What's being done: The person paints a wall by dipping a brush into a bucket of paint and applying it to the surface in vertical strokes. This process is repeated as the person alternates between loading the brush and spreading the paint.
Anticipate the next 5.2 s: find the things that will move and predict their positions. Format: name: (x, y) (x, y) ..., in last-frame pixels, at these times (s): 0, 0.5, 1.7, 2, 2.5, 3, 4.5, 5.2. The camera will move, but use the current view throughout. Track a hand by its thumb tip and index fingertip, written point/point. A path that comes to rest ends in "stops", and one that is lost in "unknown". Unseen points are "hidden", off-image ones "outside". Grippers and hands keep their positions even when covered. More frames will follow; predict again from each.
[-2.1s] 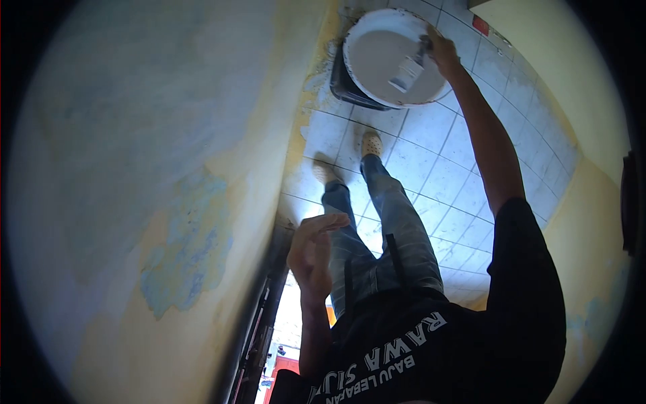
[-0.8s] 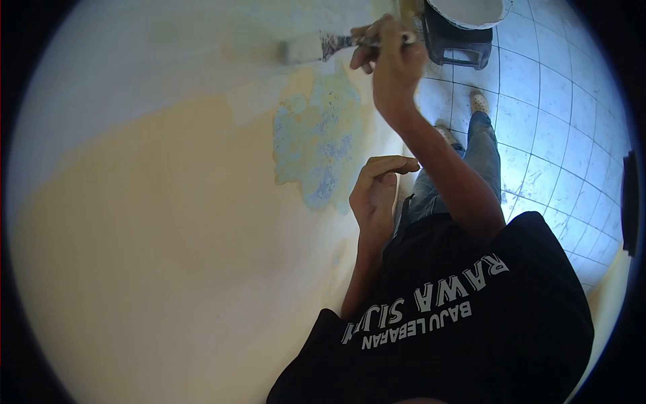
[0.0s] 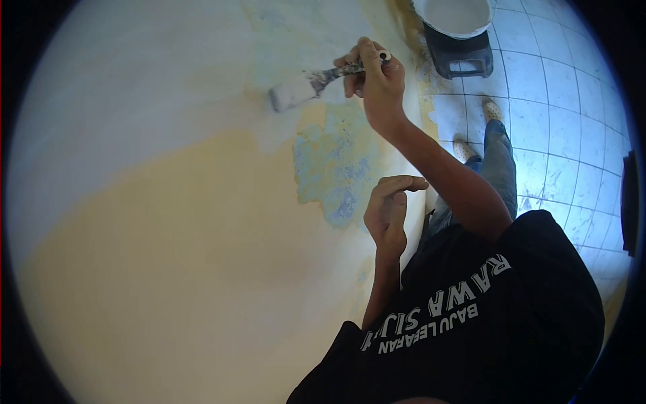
paint-covered paintbrush: (323, 79) (378, 90) (462, 1) (461, 8) (462, 14) (465, 3) outside (425, 75)
left hand: (401, 193)/(408, 179) (411, 191)/(417, 178) (461, 41)/(458, 38) (455, 49)/(449, 45) (450, 52)/(445, 52) (453, 44)/(449, 43) (477, 90)/(475, 78) (466, 93)/(468, 84)
right hand: (365, 44)/(348, 62) (390, 72)/(385, 80) outside (452, 2)/(454, 2) (451, 10)/(453, 10) outside outside (449, 69)/(439, 69)

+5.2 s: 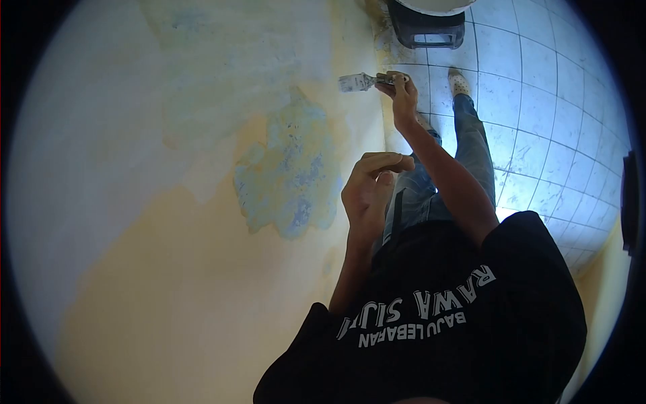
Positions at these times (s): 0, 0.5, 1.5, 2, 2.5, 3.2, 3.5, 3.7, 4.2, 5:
paint-covered paintbrush: (370, 81) (365, 85) (351, 87) (337, 92) (375, 91) (365, 85) (320, 104) (370, 92) (306, 101) (379, 84)
left hand: (390, 172)/(396, 156) (377, 227)/(385, 211) (371, 213)/(378, 200) (380, 215)/(387, 202) (383, 227)/(391, 214) (387, 235)/(396, 224) (388, 239)/(398, 227) (378, 243)/(386, 231) (371, 247)/(378, 234) (384, 218)/(389, 201)
right hand: (399, 74)/(388, 73) (390, 77)/(381, 76) (383, 75)/(371, 75) (375, 79)/(360, 79) (391, 81)/(384, 80) (383, 72)/(374, 72) (369, 87)/(353, 86) (385, 80)/(377, 80) (353, 80)/(339, 85) (394, 74)/(387, 75)

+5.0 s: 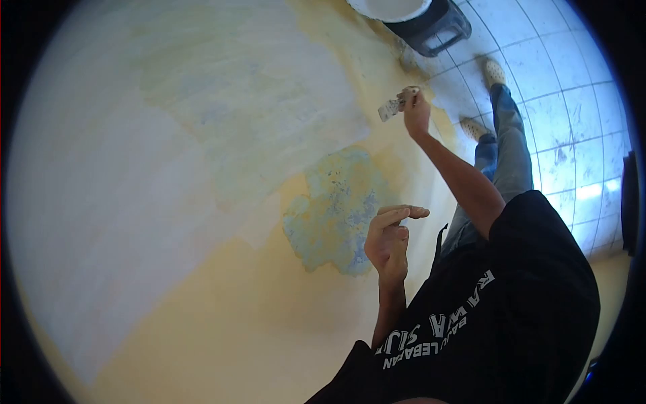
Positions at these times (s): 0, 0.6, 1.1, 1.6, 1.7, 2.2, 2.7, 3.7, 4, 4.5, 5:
paint-covered paintbrush: (397, 104) (385, 97) (357, 111) (358, 107) (365, 110) (364, 109) (361, 117) (338, 130) (360, 121) (293, 113) (333, 103)
left hand: (405, 228)/(407, 209) (404, 208)/(406, 193) (404, 209)/(405, 190) (367, 205)/(362, 186) (361, 205)/(356, 188) (359, 208)/(358, 194) (363, 207)/(360, 192) (372, 218)/(369, 202) (366, 226)/(362, 212) (341, 251)/(335, 236) (344, 242)/(339, 227)
right hand: (404, 89)/(401, 92) (401, 84)/(394, 88) (372, 91)/(368, 96) (380, 91)/(371, 95) (377, 94)/(370, 98) (390, 94)/(381, 96) (376, 96)/(374, 101) (352, 108)/(346, 120) (378, 97)/(372, 110) (316, 73)/(310, 92) (336, 78)/(335, 93)

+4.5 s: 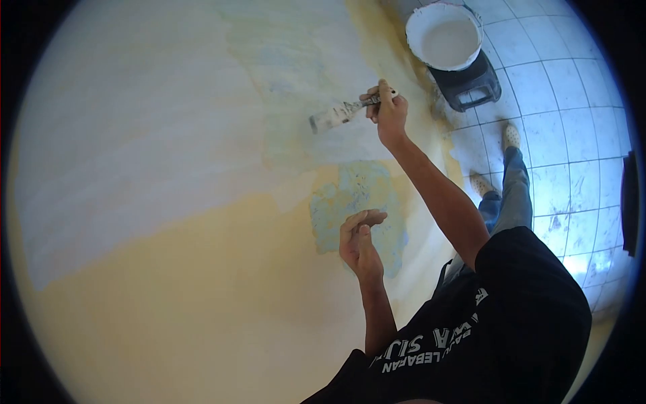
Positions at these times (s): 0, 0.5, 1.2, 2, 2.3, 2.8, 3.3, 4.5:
paint-covered paintbrush: (351, 108) (378, 116) (331, 119) (316, 145) (215, 146) (220, 171) (239, 151) (408, 98)
left hand: (366, 226)/(364, 211) (367, 223)/(365, 209) (326, 248)/(324, 232) (310, 267)/(308, 250) (308, 268)/(306, 250) (310, 272)/(306, 254) (313, 271)/(305, 252) (327, 249)/(327, 236)
right hand: (380, 83)/(370, 96) (388, 96)/(382, 108) (339, 87)/(338, 101) (328, 100)/(329, 118) (222, 105)/(233, 126) (193, 138)/(217, 149) (233, 101)/(245, 119) (402, 99)/(408, 95)

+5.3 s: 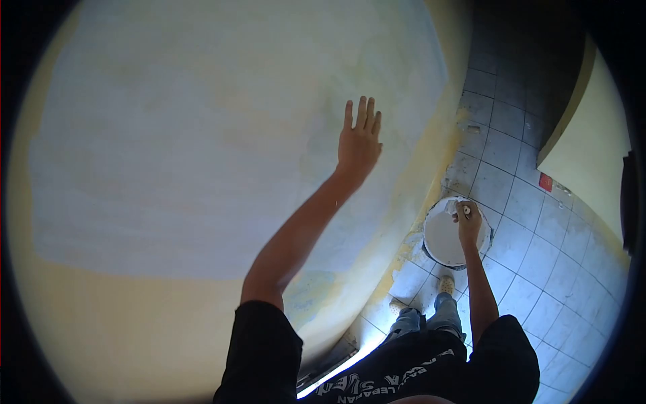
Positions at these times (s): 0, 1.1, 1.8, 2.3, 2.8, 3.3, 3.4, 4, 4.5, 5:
paint-covered paintbrush: (457, 209) (466, 231) (462, 227) (463, 229) (462, 239) (485, 244) (487, 243) (441, 209) (207, 283) hidden
left hand: (378, 145)/(378, 116) (423, 232)/(419, 222) (427, 239)/(422, 232) (421, 246)/(417, 234) (419, 251)/(419, 240) (417, 272)/(423, 263) (415, 281)/(421, 271) (345, 305)/(350, 291) (248, 350)/(249, 343) (199, 385)/(196, 384)
right hand: (459, 206)/(459, 209) (464, 232)/(466, 226) (460, 224)/(463, 223) (463, 228)/(464, 226) (462, 227)/(465, 228) (491, 232)/(491, 237) (490, 238)/(493, 239) (467, 215)/(459, 217) (232, 296)/(228, 281) unknown

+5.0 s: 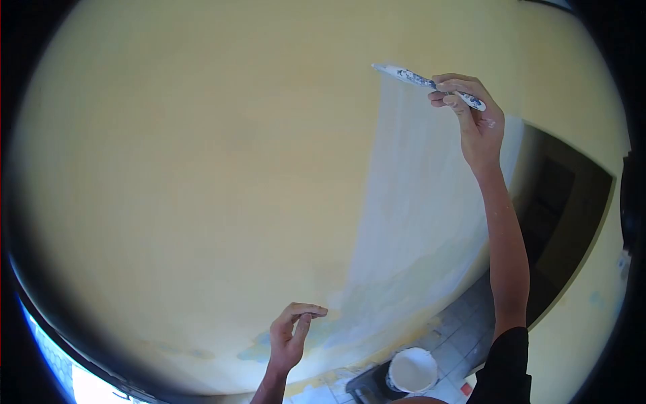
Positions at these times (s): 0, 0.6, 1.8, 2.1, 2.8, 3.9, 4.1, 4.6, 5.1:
paint-covered paintbrush: (425, 83) (350, 75) (331, 147) (324, 153) (337, 123) (341, 251) (365, 280) (376, 376) (372, 379)
left hand: (312, 315)/(323, 311) (306, 316)/(315, 312) (306, 318)/(316, 312) (305, 317)/(316, 312) (304, 314)/(314, 309) (306, 316)/(316, 312) (302, 322)/(312, 320) (331, 361)/(337, 358) (353, 352)/(349, 345)
right hand: (456, 94)/(451, 86) (367, 89)/(362, 84) (340, 159)/(336, 156) (334, 148)/(331, 146) (345, 109)/(340, 110) (348, 253)/(346, 247) (371, 278)/(372, 275) (382, 371)/(382, 372) (375, 377)/(376, 377)

